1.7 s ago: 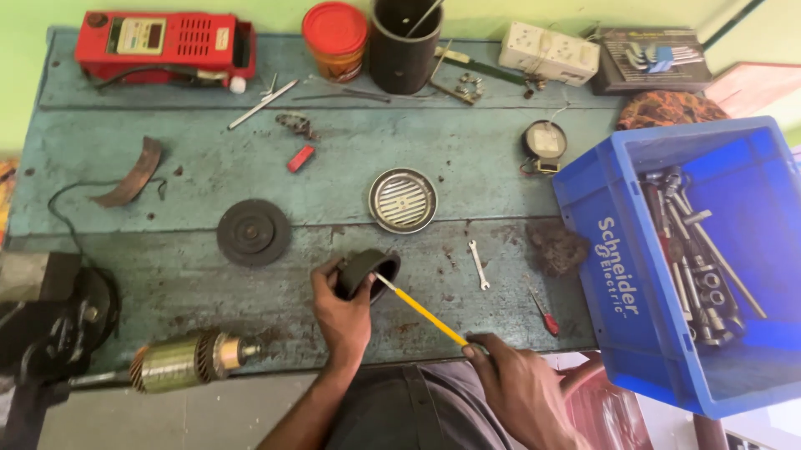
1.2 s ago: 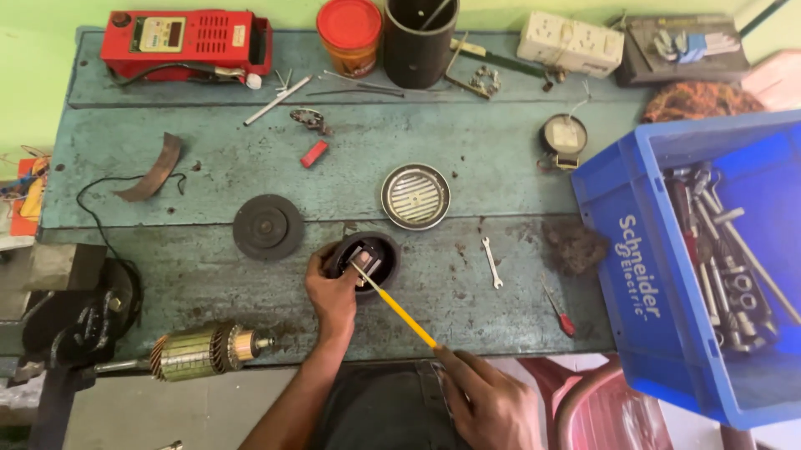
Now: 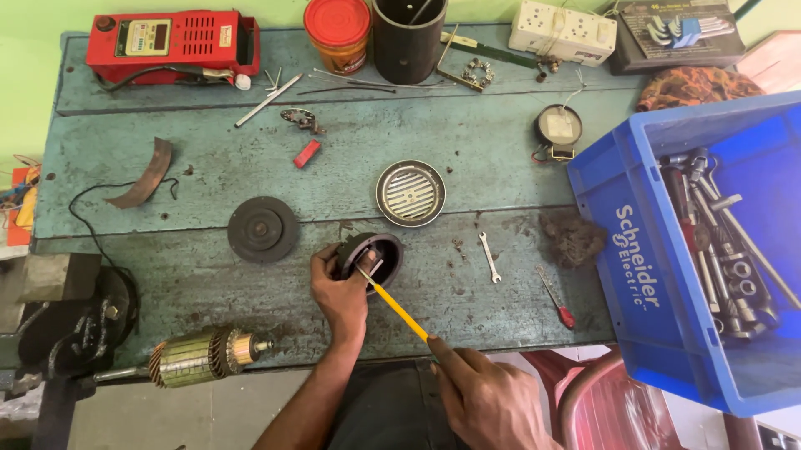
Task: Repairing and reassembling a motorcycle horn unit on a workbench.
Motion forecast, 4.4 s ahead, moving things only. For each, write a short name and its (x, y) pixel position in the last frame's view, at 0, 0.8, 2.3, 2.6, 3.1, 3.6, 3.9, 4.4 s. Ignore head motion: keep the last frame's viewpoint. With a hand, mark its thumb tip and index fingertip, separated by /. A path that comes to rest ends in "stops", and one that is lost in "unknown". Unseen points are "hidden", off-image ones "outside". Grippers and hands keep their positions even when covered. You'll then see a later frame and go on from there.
yellow screwdriver shaft: (393, 304) (416, 310) (440, 328) (447, 347) (457, 357) (436, 342) (431, 331) (424, 314)
green screwdriver handle: (451, 363) (476, 373) (483, 386) (480, 404) (480, 418) (469, 411) (467, 399) (475, 381)
right hand: (440, 370)/(434, 336) (464, 345)/(459, 355) (486, 359)/(468, 369) (485, 379)/(462, 384) (488, 388)/(471, 403) (451, 395)/(466, 374) (463, 386)/(454, 365) (455, 385)/(456, 350)

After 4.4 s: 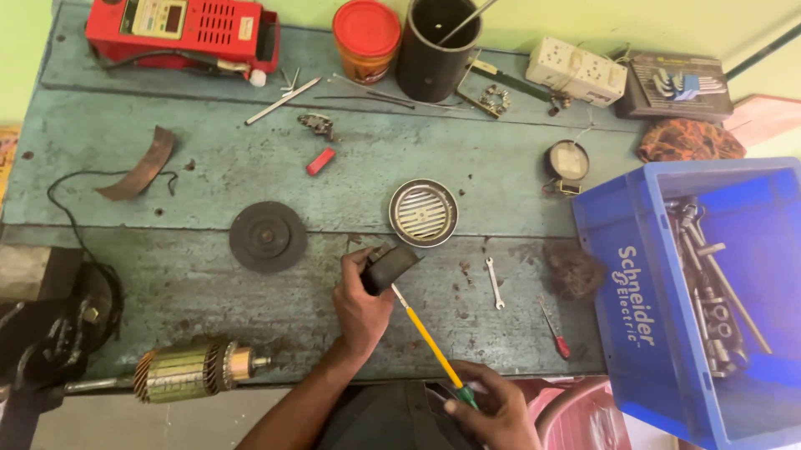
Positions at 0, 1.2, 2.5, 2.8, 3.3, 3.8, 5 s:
yellow screwdriver shaft: (427, 335) (427, 300) (434, 326) (429, 321) (435, 323) (441, 317) (471, 317)
green screwdriver handle: (474, 408) (474, 360) (490, 397) (478, 384) (479, 387) (484, 382) (517, 399)
left hand: (389, 275)/(370, 251) (385, 256)/(366, 239) (396, 274)/(376, 251) (394, 275)/(374, 253) (402, 272)/(384, 250) (411, 270)/(394, 250) (392, 276)/(371, 251)
right hand: (455, 411)/(456, 374) (461, 364)/(456, 332) (465, 385)/(468, 358) (468, 382)/(467, 364) (463, 391)/(468, 368) (482, 387)/(473, 359) (496, 390)/(504, 359)

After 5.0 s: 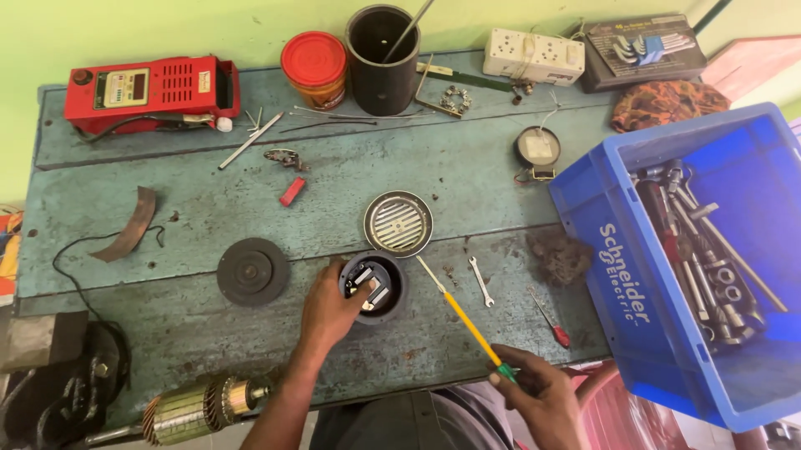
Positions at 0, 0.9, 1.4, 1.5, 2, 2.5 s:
black round horn housing: (373, 286) (355, 292) stops
yellow screwdriver shaft: (459, 311) (242, 297) (276, 329) (280, 331) (341, 317) (416, 313)
green screwdriver handle: (517, 386) (530, 361) (452, 363) (452, 364) (433, 381) (503, 374)
left hand: (371, 285)/(349, 264) (280, 310)/(294, 298) (288, 329)/(278, 316) (291, 328)/(283, 318) (361, 320)/(363, 317) (356, 305)/(327, 286)
right hand: (494, 380)/(499, 348) (505, 372)/(493, 332) (436, 381)/(422, 346) (441, 383)/(422, 353) (410, 379)/(415, 356) (480, 375)/(477, 344)

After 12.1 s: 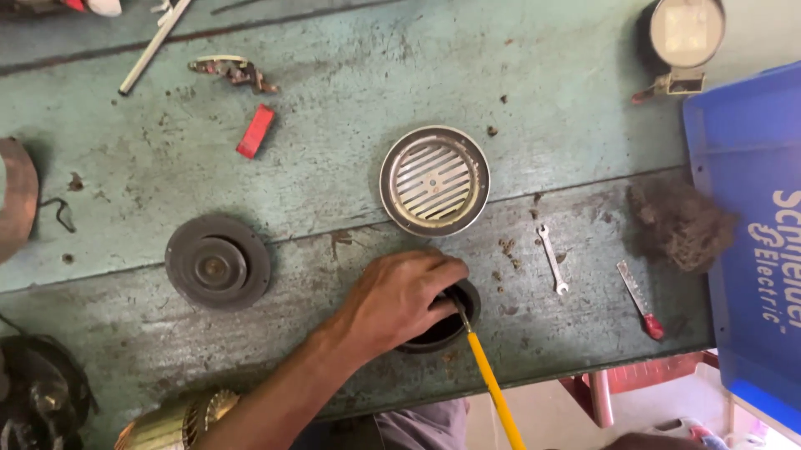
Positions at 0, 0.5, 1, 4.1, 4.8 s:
black round horn housing: (438, 312) (440, 311) (436, 315) (460, 337) (460, 342)
yellow screwdriver shaft: hidden hidden (511, 360) hidden (528, 398)
left hand: (457, 310)/(460, 276) (457, 310)/(461, 275) (459, 312)/(461, 277) (459, 314)/(456, 296) (471, 321)/(456, 308)

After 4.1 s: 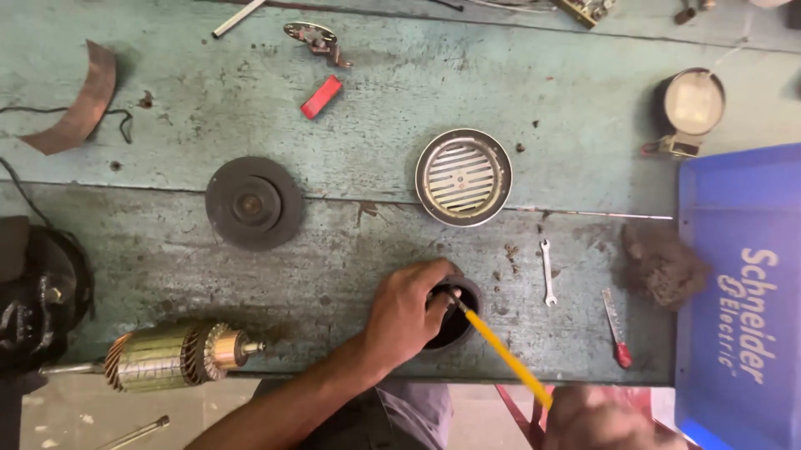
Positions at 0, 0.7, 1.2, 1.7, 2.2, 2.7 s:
black round horn housing: (444, 310) (442, 318) (441, 315) (443, 311) (442, 315) (452, 361)
yellow screwdriver shaft: hidden (499, 354) (500, 341) (496, 339) (497, 351) (647, 285)
green screwdriver handle: hidden (596, 426) (593, 412) (590, 421) (585, 430) (660, 393)
left hand: (447, 291)/(449, 273) (456, 300)/(446, 285) (450, 295)/(440, 281) (446, 290)/(439, 280) (446, 295)/(438, 281) (477, 367)/(465, 311)

